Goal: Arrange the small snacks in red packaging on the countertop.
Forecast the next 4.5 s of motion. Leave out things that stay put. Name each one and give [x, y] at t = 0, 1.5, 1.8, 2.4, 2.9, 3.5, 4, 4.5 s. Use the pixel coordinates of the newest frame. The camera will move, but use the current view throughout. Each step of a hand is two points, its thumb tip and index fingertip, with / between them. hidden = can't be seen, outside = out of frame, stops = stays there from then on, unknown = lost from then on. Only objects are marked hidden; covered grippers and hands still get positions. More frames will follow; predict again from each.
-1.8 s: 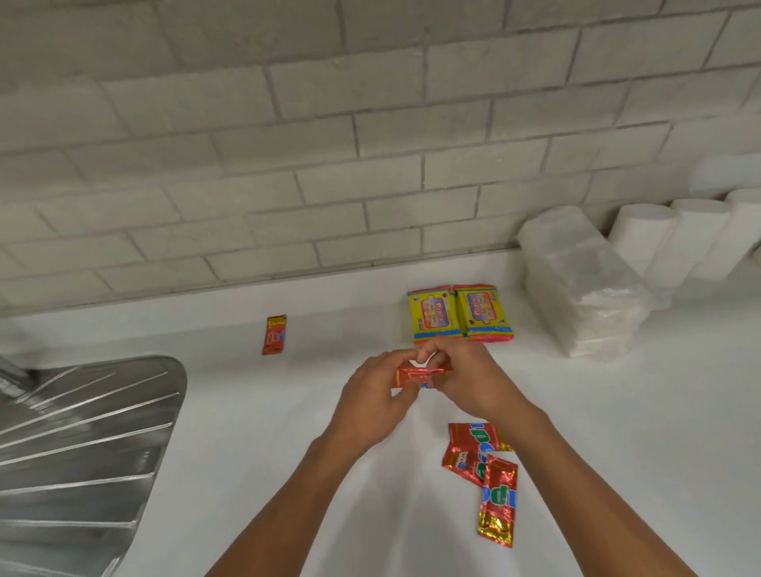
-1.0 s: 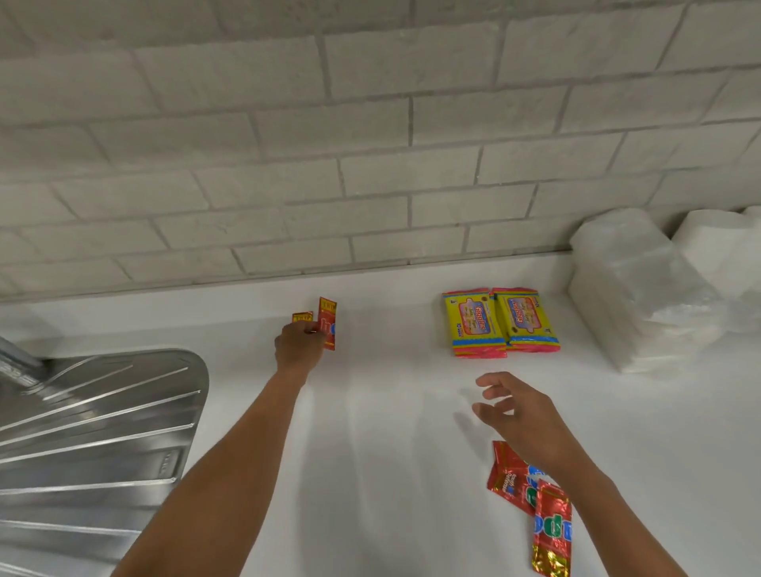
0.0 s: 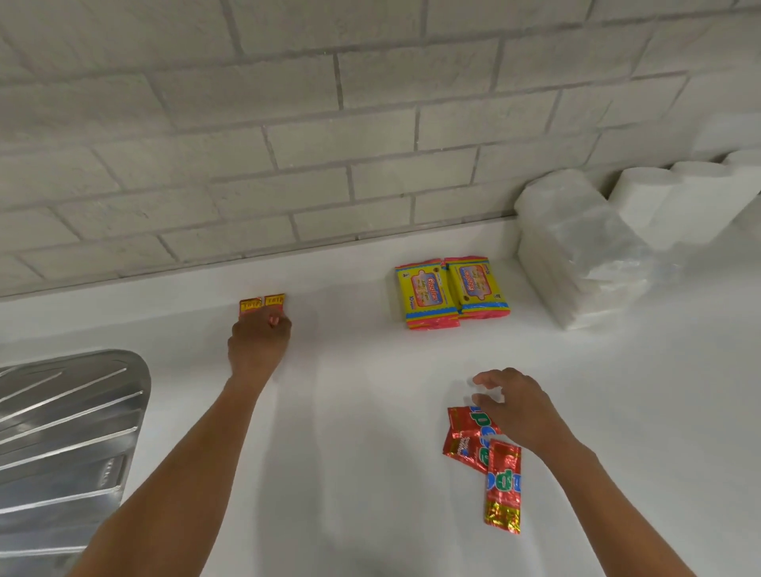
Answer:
small red snack packet: [473, 420] [412, 354] [325, 322] [297, 312] stops
small red snack packet: [468, 450] [468, 450] [468, 450] [468, 450] [468, 449] [443, 432] [419, 386] [360, 345]
left hand: [277, 318]/[284, 321] [409, 365]/[410, 360] [318, 326]/[325, 337] [297, 313]/[288, 313] [293, 313]/[289, 316] [340, 360]/[341, 356] [406, 380]/[412, 359] [343, 346]/[356, 320]
right hand: [476, 391]/[474, 377] [450, 358]/[454, 337] [455, 388]/[454, 373] [469, 417]/[467, 404] [460, 448]/[460, 418] [448, 431]/[445, 430] [413, 387]/[423, 369] [451, 380]/[456, 354]

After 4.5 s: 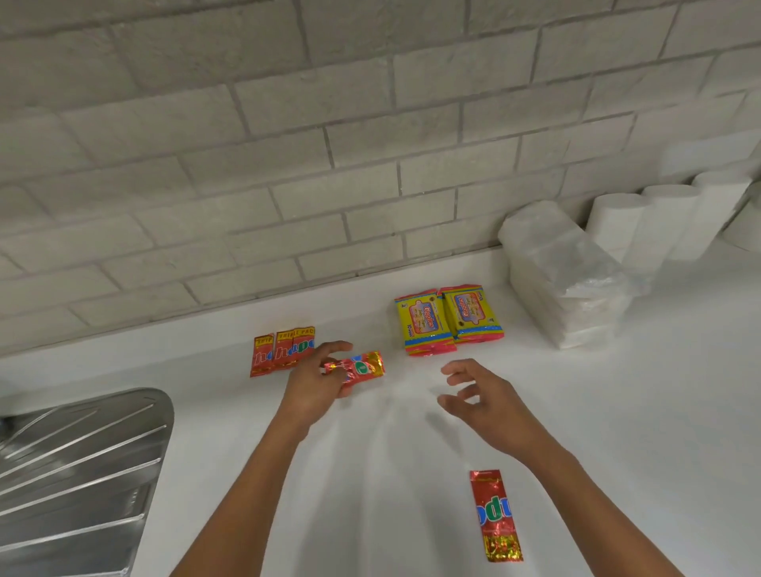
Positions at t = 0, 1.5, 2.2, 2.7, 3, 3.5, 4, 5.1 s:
small red snack packet: [356, 368] [324, 339] stops
small red snack packet: [495, 514] [495, 512] [458, 473] [410, 381] [389, 378] [344, 341] stops
left hand: [341, 371]/[352, 346] [327, 353]/[322, 340] [359, 391]/[358, 377] [369, 384]/[385, 391] [371, 369]/[375, 369] [336, 324]/[331, 321] [338, 320]/[332, 318] [338, 349]/[337, 337]
right hand: [439, 396]/[443, 371] [490, 485]/[479, 463] [482, 450]/[460, 444] [435, 386]/[430, 375] [406, 399]/[408, 390] [412, 416]/[410, 407] [423, 415]/[419, 409] [398, 408]/[396, 401]

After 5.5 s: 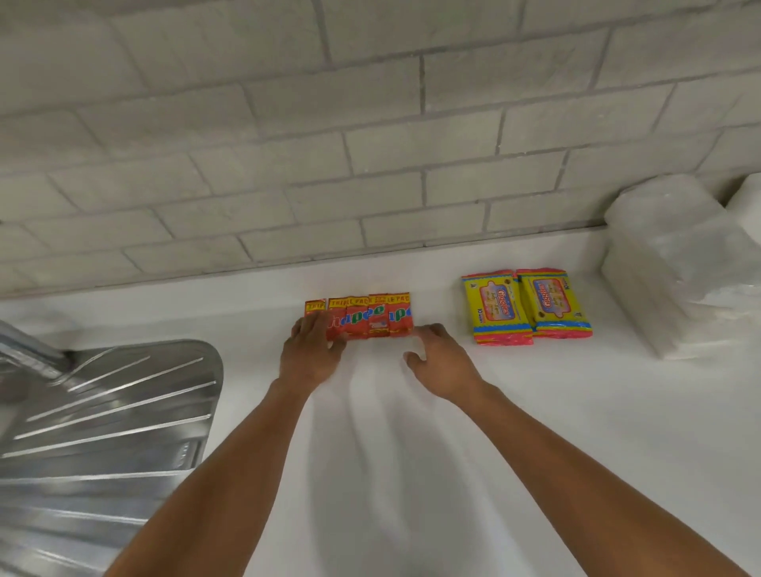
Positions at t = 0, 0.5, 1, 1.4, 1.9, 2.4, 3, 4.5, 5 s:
left hand: [343, 337]/[330, 317] [344, 340]/[324, 311] [354, 346]/[339, 315] [359, 349]/[349, 318] [359, 350]/[346, 317] [361, 348]/[348, 316] [361, 347]/[348, 315] [364, 349]/[352, 319] [347, 344]/[332, 313]
right hand: [406, 351]/[410, 326] [383, 344]/[390, 314] [377, 348]/[376, 318] [376, 348]/[373, 319] [378, 348]/[376, 319] [379, 346]/[377, 317] [378, 346]/[378, 317] [379, 348]/[377, 319] [386, 341]/[385, 314]

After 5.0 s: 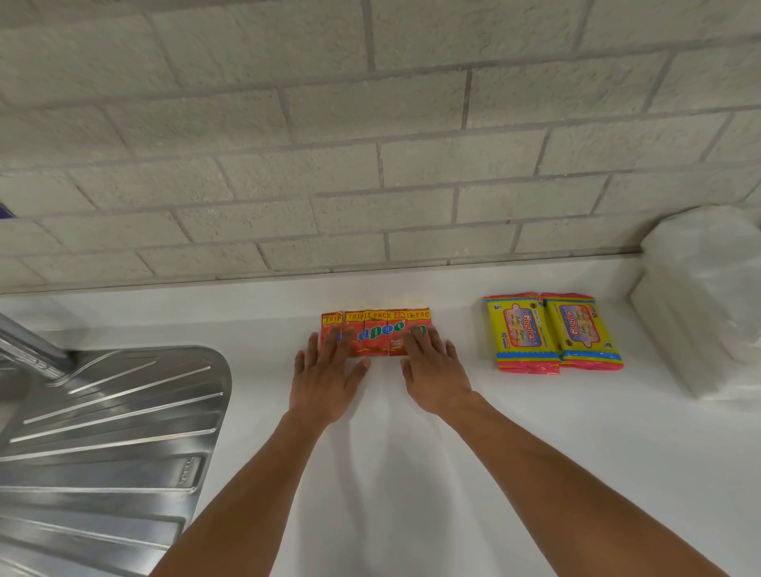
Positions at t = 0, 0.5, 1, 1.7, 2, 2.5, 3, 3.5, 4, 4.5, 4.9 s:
left hand: [365, 362]/[349, 328] [358, 367]/[344, 334] [348, 365]/[328, 336] [363, 371]/[349, 336] [365, 373]/[352, 338] [365, 373]/[345, 336] [373, 371]/[356, 334] [452, 370]/[431, 324] [526, 349]/[490, 312] [532, 340]/[507, 325] [558, 349]/[519, 308]
right hand: [405, 361]/[405, 331] [414, 362]/[417, 332] [414, 365]/[418, 334] [414, 367]/[415, 335] [412, 367]/[411, 336] [410, 367]/[409, 337] [416, 368]/[416, 337] [521, 355]/[520, 326] [602, 344]/[606, 317] [596, 333]/[583, 322] [570, 354]/[567, 323]

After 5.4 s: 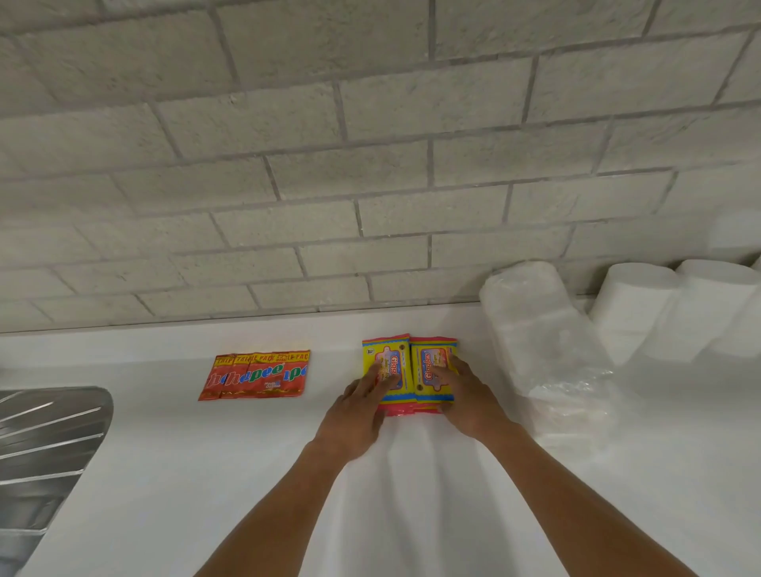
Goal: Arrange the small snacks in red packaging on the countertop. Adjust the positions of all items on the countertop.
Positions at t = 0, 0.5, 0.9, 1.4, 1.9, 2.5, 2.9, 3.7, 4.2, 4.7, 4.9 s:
left hand: [385, 408]/[395, 373] [397, 408]/[394, 373] [403, 412]/[397, 368] [404, 414]/[399, 369] [395, 412]/[394, 370] [389, 417]/[388, 369] [379, 447]/[374, 393] [489, 429]/[477, 364] [526, 361]/[498, 314] [528, 346]/[483, 314] [523, 348]/[481, 321]
right hand: [439, 401]/[432, 364] [434, 412]/[432, 367] [425, 409]/[432, 358] [418, 410]/[423, 366] [419, 409]/[418, 367] [420, 414]/[420, 365] [437, 444]/[440, 389] [649, 436]/[628, 413] [710, 393]/[687, 377] [684, 367]/[663, 356] [665, 365]/[645, 358]

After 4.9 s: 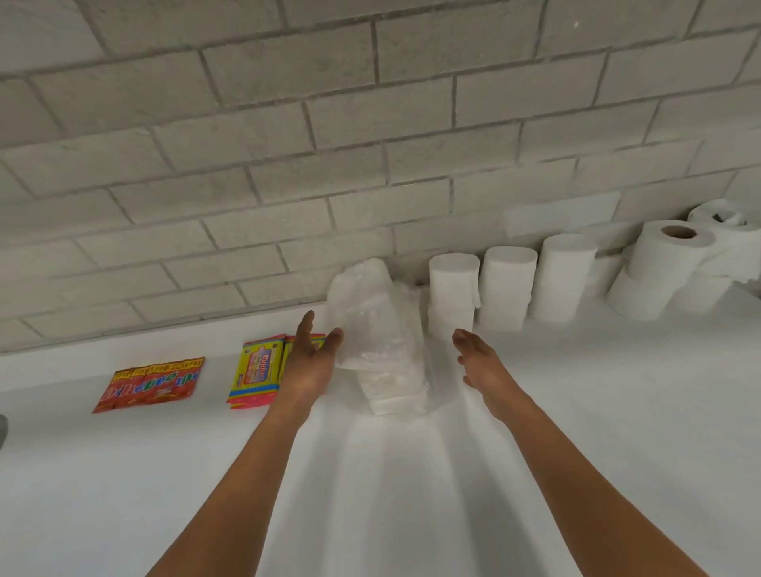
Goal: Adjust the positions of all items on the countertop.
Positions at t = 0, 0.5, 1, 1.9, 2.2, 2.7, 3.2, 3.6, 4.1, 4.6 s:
left hand: [336, 328]/[312, 310] [349, 324]/[324, 314] [374, 325]/[364, 312] [368, 327]/[362, 310] [369, 327]/[361, 309] [320, 320]/[321, 315] [259, 379]/[245, 349] [262, 407]/[247, 361] [267, 400]/[261, 362] [252, 401]/[250, 363]
right hand: [455, 331]/[457, 329] [427, 317]/[427, 322] [411, 325]/[391, 336] [402, 305]/[368, 323] [402, 303]/[368, 321] [408, 299]/[411, 320] [288, 320]/[273, 311] [290, 373]/[300, 350] [300, 370]/[314, 350] [290, 373]/[300, 354]

